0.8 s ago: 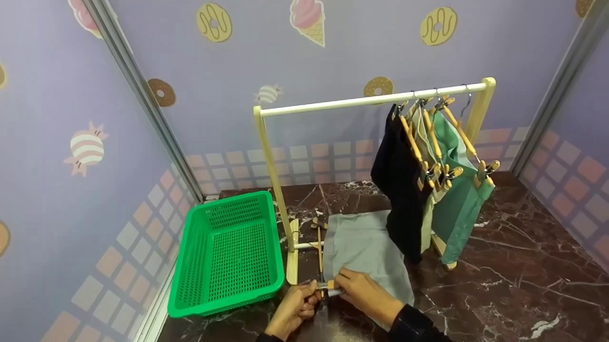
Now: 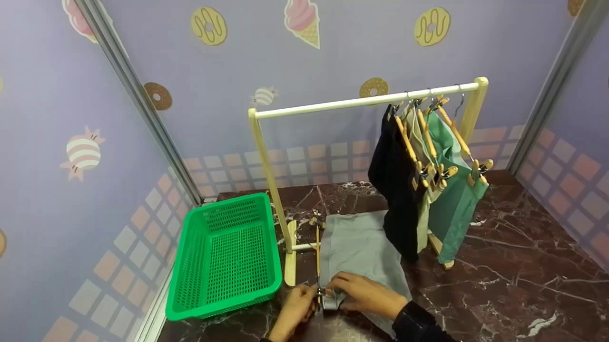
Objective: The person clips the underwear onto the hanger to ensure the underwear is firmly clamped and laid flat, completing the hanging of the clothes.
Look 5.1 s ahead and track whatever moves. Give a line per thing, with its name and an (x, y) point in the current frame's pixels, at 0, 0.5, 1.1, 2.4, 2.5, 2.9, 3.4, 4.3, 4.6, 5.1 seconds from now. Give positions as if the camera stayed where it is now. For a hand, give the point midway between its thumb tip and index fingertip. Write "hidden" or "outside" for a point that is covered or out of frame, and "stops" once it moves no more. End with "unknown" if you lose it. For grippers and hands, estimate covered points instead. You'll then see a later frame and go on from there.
wooden clip hanger: (318, 256) (318, 257) (318, 258) (317, 258) (318, 258) (319, 254) (320, 250) (321, 246) stops
left hand: (314, 287) (312, 273) (321, 231) (310, 216) (310, 215) (315, 210) (314, 200) (318, 199) stops
right hand: (330, 292) (331, 271) (335, 230) (336, 218) (336, 216) (337, 218) (339, 207) (340, 197) (339, 197) (336, 192)

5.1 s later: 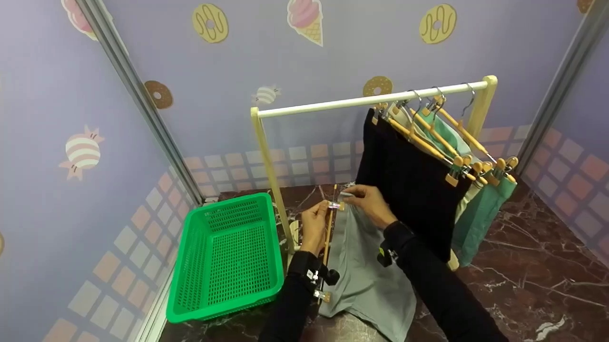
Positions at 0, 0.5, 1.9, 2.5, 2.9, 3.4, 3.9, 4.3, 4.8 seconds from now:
gray underwear: (367, 266) (367, 267) (364, 274) (367, 262) (366, 263) (365, 272) (348, 223) (368, 199) (383, 194)
wooden clip hanger: (327, 247) (327, 246) (320, 255) (320, 258) (321, 258) (338, 228) (352, 172) (369, 144) (387, 136)
left hand: (324, 197) (328, 200) (314, 210) (275, 190) (280, 195) stops
right hand: (339, 192) (340, 187) (332, 250) (317, 284) (320, 279) (332, 242) (355, 195) (368, 161) (379, 151)

